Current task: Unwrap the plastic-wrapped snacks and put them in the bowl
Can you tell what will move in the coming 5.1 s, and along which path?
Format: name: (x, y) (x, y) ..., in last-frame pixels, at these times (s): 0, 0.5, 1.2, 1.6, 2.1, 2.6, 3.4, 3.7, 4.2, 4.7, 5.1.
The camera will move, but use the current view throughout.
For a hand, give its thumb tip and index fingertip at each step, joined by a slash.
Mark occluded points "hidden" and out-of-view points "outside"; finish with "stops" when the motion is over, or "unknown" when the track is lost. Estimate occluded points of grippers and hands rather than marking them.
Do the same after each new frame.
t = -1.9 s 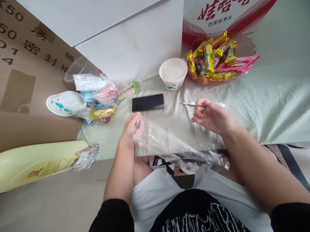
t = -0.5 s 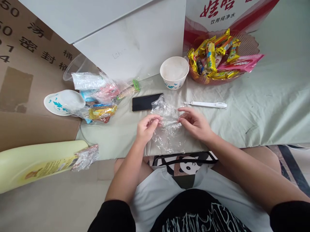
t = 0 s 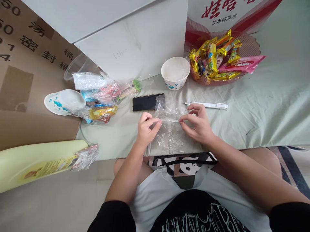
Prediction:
clear plastic wrap: (169, 126) (171, 130) (174, 124) (179, 114) (177, 80) (182, 71) (177, 71) stops
brown snack packet: (86, 158) (86, 158) (86, 158) (86, 158) (86, 158) (88, 157) (92, 156) (140, 137) (160, 115) (162, 123) (164, 129)
clear plastic wrap: (87, 156) (87, 156) (87, 156) (87, 156) (87, 156) (89, 156) (92, 155) (139, 136) (159, 114) (162, 122) (165, 128)
white craft knife: (208, 105) (208, 105) (208, 105) (208, 105) (208, 105) (208, 105) (208, 105) (205, 104) (186, 113) (189, 110) (190, 129)
left hand: (161, 121)/(161, 123) (157, 115)/(157, 122) (158, 118)/(158, 119) (157, 119)/(154, 121) (179, 81)/(173, 82) (182, 75)/(185, 74) (97, 156)/(99, 149) (129, 125)/(140, 123) (158, 113)/(156, 106) unknown
right hand: (181, 121)/(179, 122) (178, 120)/(177, 111) (188, 113)/(185, 118) (187, 117)/(188, 109) (216, 93)/(209, 94) (206, 98)/(203, 99) (193, 125)/(193, 121) (203, 111)/(203, 102) (186, 118)/(184, 116) (186, 114)/(183, 113) (186, 128)/(188, 129)

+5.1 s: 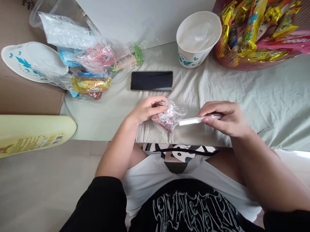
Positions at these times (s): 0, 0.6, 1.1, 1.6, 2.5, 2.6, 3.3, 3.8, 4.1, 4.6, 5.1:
brown snack packet: (168, 117) (165, 123) (166, 123) (178, 98) (181, 105) (179, 105) (184, 106) (180, 108) (184, 94) (177, 97) (181, 104)
clear plastic wrap: (170, 115) (167, 122) (168, 121) (178, 96) (181, 104) (179, 105) (177, 105) (174, 108) (186, 96) (169, 103) (172, 120)
white craft knife: (199, 120) (194, 119) (206, 104) (213, 89) (224, 86) stops
left hand: (168, 110)/(169, 107) (171, 115)/(168, 118) (168, 115)/(166, 117) (166, 110)/(163, 89) (175, 109)/(179, 100) (171, 108)/(175, 101) (164, 103)/(160, 97) (163, 97)/(160, 100) (149, 93)/(148, 97) (173, 125)/(176, 129) (173, 107)/(169, 102)
right hand: (198, 119)/(197, 120) (193, 120)/(195, 119) (209, 105)/(211, 104) (214, 94)/(211, 92) (193, 113)/(189, 103) (194, 112)/(191, 103) (187, 114)/(187, 98) (199, 105)/(194, 107) (228, 94)/(224, 89) (191, 113)/(182, 108) (188, 117)/(189, 120)

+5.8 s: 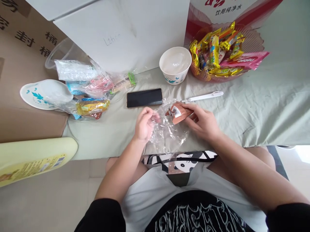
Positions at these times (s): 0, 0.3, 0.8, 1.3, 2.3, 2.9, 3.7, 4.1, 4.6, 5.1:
brown snack packet: (179, 112) (188, 109) (224, 58) stops
clear plastic wrap: (166, 130) (162, 132) (162, 130) (158, 134) (160, 135) (160, 137) (166, 121) (169, 115) (155, 115) (163, 115)
left hand: (153, 111)/(150, 116) (147, 110)/(142, 115) (147, 115)/(143, 121) (141, 113)/(138, 121) (155, 114)/(153, 121) (144, 109)/(150, 107) (124, 97)/(129, 109) (141, 105)/(142, 108) (125, 97)/(125, 98) (134, 109)/(131, 108)
right hand: (185, 118)/(180, 106) (195, 115)/(194, 102) (204, 91)/(201, 82) (178, 131)/(171, 103) (175, 116)/(178, 118) (177, 116)/(176, 108) (196, 95)/(196, 100) (210, 86)/(210, 88) (184, 112)/(187, 87) (196, 101)/(193, 94)

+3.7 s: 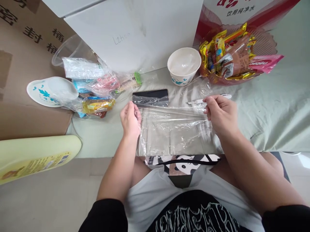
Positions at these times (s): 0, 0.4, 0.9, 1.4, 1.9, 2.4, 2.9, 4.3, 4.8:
clear plastic wrap: (173, 122) (176, 117) (162, 116) (170, 116) (176, 125) (177, 114) (174, 160) (177, 121) (181, 125)
left hand: (132, 97)/(136, 109) (149, 105)/(148, 108) (133, 97)/(133, 97) (142, 109)/(138, 108) (156, 125)/(152, 112) (139, 115)/(137, 117) (170, 119)/(165, 123) (165, 116)/(166, 109) (163, 110)/(161, 116)
right hand: (205, 97)/(204, 103) (220, 89)/(219, 90) (192, 114)/(195, 89) (205, 103)/(202, 96) (212, 101)/(209, 99) (216, 107)/(216, 112) (185, 142)/(177, 132) (194, 113)/(190, 108) (196, 120)/(190, 115)

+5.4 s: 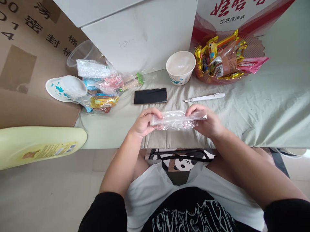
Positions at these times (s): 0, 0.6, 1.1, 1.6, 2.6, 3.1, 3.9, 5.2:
clear plastic wrap: (177, 120) (183, 115) (169, 56) hidden hidden hidden hidden hidden
pink snack packet: (111, 84) hidden hidden hidden (115, 90) (178, 120) (184, 113) hidden
clear plastic wrap: (111, 82) hidden hidden hidden (121, 88) (176, 122) (183, 119) hidden
left hand: (158, 114)/(160, 118) (185, 125)/(181, 107) (167, 63)/(168, 58) (186, 72)/(189, 68) (113, 94)/(109, 92) (176, 126)/(171, 123) (180, 107)/(179, 104) unknown
right hand: (191, 109)/(187, 115) (182, 126)/(187, 126) (197, 105)/(195, 107) (197, 104)/(195, 107) (188, 115)/(188, 117) (191, 114)/(185, 104) (187, 123)/(182, 115) (202, 99)/(195, 104)

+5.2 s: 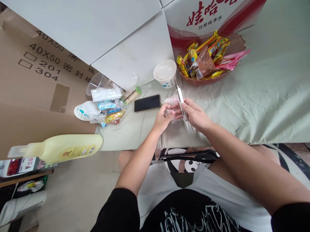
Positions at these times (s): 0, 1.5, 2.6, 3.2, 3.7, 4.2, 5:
pink snack packet: hidden (167, 117) (168, 122) (171, 121) (171, 117) (180, 102) (172, 66)
clear plastic wrap: hidden (167, 117) (164, 127) (171, 128) (174, 127) (163, 129) (172, 123)
white craft knife: (182, 101) (202, 99) stops
right hand: (177, 103)/(177, 107) (179, 125)/(168, 115) (179, 132)/(177, 134) (173, 125)/(167, 118) (177, 130)/(166, 114) (183, 101)/(178, 98) (186, 94)/(183, 88)

